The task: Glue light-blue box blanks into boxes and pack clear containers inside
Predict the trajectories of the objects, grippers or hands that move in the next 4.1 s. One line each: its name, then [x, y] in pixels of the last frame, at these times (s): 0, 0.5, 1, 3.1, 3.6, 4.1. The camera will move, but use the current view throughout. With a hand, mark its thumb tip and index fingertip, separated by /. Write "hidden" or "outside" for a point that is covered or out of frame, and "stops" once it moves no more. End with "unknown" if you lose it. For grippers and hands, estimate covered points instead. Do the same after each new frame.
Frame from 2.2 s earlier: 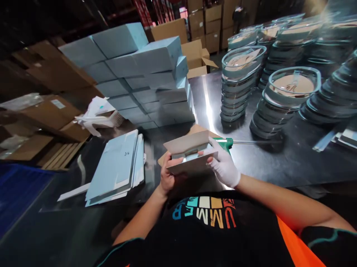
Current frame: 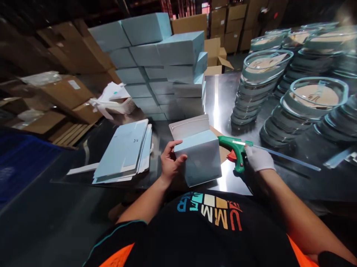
light-blue cardboard box: [199, 156] [204, 156] [193, 158] [211, 11] [169, 9] [169, 9]
left hand: [187, 156]/[181, 143] [194, 165]/[190, 149] [190, 167]/[194, 157] [218, 58]/[207, 34] [225, 92]/[224, 76] [211, 119]/[212, 114]
right hand: [240, 141]/[243, 152] [212, 152]/[215, 138] [213, 162]/[205, 157] unknown

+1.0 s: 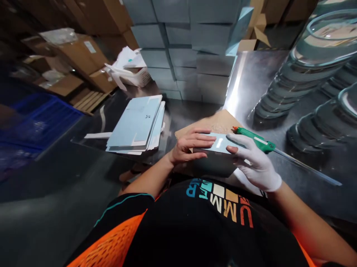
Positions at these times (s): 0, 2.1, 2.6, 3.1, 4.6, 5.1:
light-blue cardboard box: [215, 151] outside outside stops
light-blue cardboard box: [136, 122] [136, 122] [136, 122] [136, 122] hidden [249, 154]
left hand: [206, 158]/[213, 148] [279, 13]/outside [264, 74]/[269, 50] [232, 107]/[235, 102] unknown

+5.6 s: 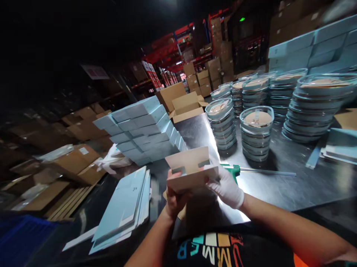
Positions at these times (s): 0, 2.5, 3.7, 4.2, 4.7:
light-blue cardboard box: [192, 178] [199, 184] [150, 137] [184, 152] [208, 173]
clear oval container: [257, 119] [257, 119] [255, 120] [258, 113] [214, 155]
left hand: [191, 190]/[173, 168] [187, 181]/[184, 170] [144, 160]/[123, 154] [176, 176]/[163, 163] [197, 193]/[185, 174]
right hand: [199, 174]/[196, 163] [216, 159]/[211, 149] [243, 129]/[247, 121] [259, 108]/[261, 114] [211, 154]/[215, 154]

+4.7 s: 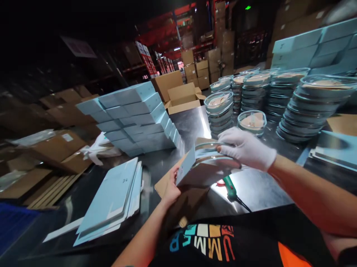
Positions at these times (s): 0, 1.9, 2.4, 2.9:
green hot glue gun: [230, 187] [239, 153] [198, 177] hidden
light-blue cardboard box: [204, 168] [180, 175] [187, 172] [184, 176]
left hand: [191, 187]/[179, 168] [168, 173]/[164, 166] [183, 175]/[176, 168] [176, 174]/[171, 167]
right hand: [210, 149]/[214, 149] [221, 166]/[222, 158] [196, 183]/[192, 175] unknown

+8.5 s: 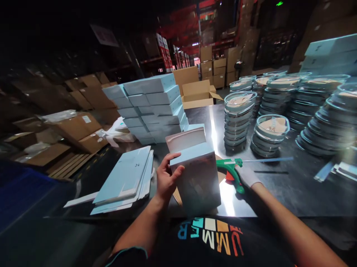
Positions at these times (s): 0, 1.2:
light-blue cardboard box: [195, 174] [202, 170]
left hand: [184, 164]/[179, 156] [199, 177]/[195, 168]
right hand: [231, 159]/[234, 169] [214, 173]/[206, 165]

